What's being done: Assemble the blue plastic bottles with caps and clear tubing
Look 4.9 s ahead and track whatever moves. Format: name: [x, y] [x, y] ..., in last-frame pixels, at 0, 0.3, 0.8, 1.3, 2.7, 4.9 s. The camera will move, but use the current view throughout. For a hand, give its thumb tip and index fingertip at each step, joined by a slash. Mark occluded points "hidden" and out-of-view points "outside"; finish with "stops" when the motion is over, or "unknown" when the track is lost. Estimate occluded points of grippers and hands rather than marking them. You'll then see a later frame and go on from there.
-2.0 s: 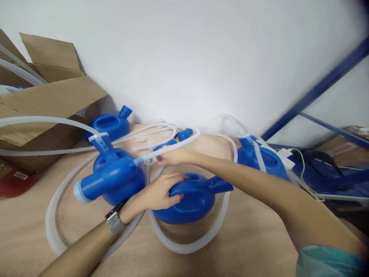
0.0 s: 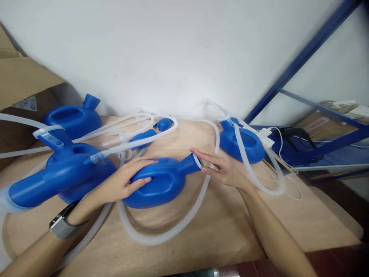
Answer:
blue funnel cup with handle: [143, 138] [143, 138] [143, 138] [143, 138] [143, 138] [219, 139]
left hand: [150, 178]/[159, 162] [150, 177]/[159, 163] [150, 178]/[159, 163] [151, 178]/[159, 162] [153, 178]/[160, 166] [135, 151]/[139, 149]
right hand: [200, 169]/[192, 150] [202, 171]/[190, 155] [200, 169]/[189, 152] [200, 170]/[189, 154] [194, 139]/[167, 151] [240, 118]/[221, 108]

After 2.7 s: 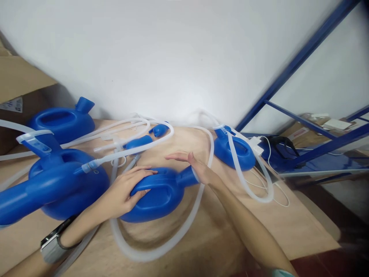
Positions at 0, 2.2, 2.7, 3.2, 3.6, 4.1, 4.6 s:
blue funnel cup with handle: [138, 143] [216, 149] [216, 147] [202, 150] [204, 149] [193, 157] [194, 162]
white plastic rim ring: hidden hidden hidden hidden hidden [170, 157] [177, 163]
left hand: [148, 187]/[157, 174] [131, 157]/[134, 155] [124, 161]/[128, 158] [128, 150]/[131, 146] [146, 147]/[151, 138] [168, 169]/[172, 147] [172, 177]/[185, 160]
right hand: [192, 149]/[164, 159] [235, 130]/[217, 119] [235, 129]/[213, 114] [214, 133]/[191, 123] [215, 148]/[206, 129] [178, 179]/[186, 149] [179, 188]/[202, 162]

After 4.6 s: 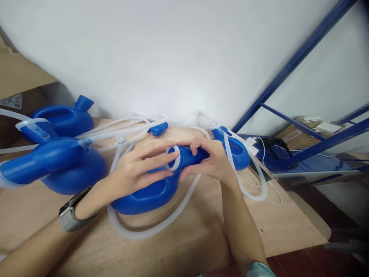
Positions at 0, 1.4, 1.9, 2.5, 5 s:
blue funnel cup with handle: [189, 157] [185, 146] [190, 157] [184, 150] [185, 149]
white plastic rim ring: [174, 158] [151, 144] [155, 152] [156, 148] [175, 149]
left hand: [168, 172]/[181, 155] [158, 160]/[159, 133] [163, 174]/[160, 133] [159, 166]/[162, 132] unknown
right hand: [175, 181]/[197, 158] [190, 178]/[198, 131] [203, 168]/[206, 143] [199, 131]/[191, 135] [186, 151]/[187, 143]

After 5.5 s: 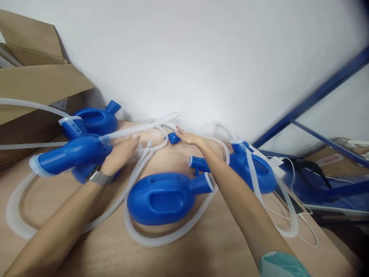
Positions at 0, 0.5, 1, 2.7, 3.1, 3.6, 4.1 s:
blue funnel cup with handle: [174, 138] [183, 147] [209, 170] [218, 161] [225, 156] [237, 163] [224, 169]
thin white plastic ring: hidden hidden [167, 148] [156, 163] [156, 163] [156, 163] hidden
translucent cap with strap: hidden hidden hidden hidden [152, 137] [174, 133] [182, 157]
left hand: [135, 150]/[138, 145] [141, 150]/[139, 141] [172, 138]/[170, 145] [137, 142]/[133, 142] [150, 135]/[144, 138] [175, 121]/[171, 130] [184, 135]/[190, 143]

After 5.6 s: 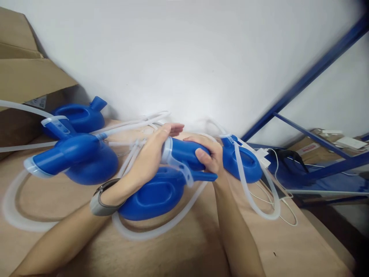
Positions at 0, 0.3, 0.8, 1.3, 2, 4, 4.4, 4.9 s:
blue funnel cup with handle: [189, 155] [196, 154] [181, 151] [184, 149] [187, 145] [195, 145] stops
translucent cap with strap: [167, 151] [176, 144] [172, 143] [168, 143] hidden [188, 143] stops
left hand: [167, 125]/[182, 126] [187, 155]/[194, 159] [176, 134]/[180, 138] [178, 138]/[177, 142] [181, 145]/[175, 151] unknown
right hand: [193, 150]/[182, 145] [201, 135]/[182, 139] [180, 145]/[177, 134] [186, 147]/[182, 140] [186, 155]/[185, 149] [190, 151]/[187, 149] [192, 151]/[191, 151] [188, 168]/[188, 153]

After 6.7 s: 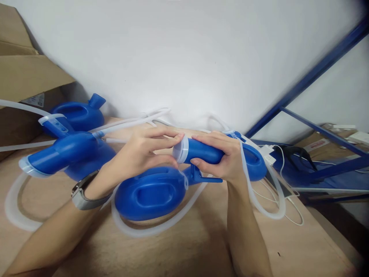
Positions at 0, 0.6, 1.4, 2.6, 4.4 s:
blue funnel cup with handle: [203, 152] [201, 148] [182, 146] [180, 129] [196, 149]
white plastic rim ring: [186, 149] [188, 142] hidden hidden hidden
translucent cap with strap: [180, 148] [179, 143] [164, 144] [162, 125] [187, 147]
left hand: [182, 164]/[191, 143] [187, 158]/[191, 129] [182, 150]/[186, 136] [176, 138]/[179, 135] [149, 154]/[153, 149]
right hand: [189, 159]/[188, 138] [189, 154]/[186, 136] [189, 139]/[183, 130] [185, 147]/[187, 148] [197, 140]/[198, 141]

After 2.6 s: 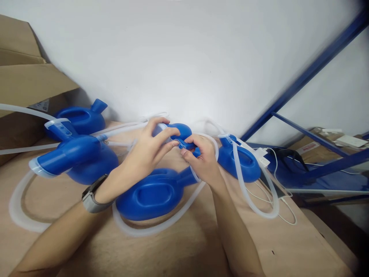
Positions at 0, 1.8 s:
blue funnel cup with handle: [178, 133] [193, 152]
translucent cap with strap: [162, 129] [185, 150]
left hand: [175, 140]/[177, 139] [149, 157]/[153, 152]
right hand: [183, 149]/[185, 150] [195, 144]/[195, 144]

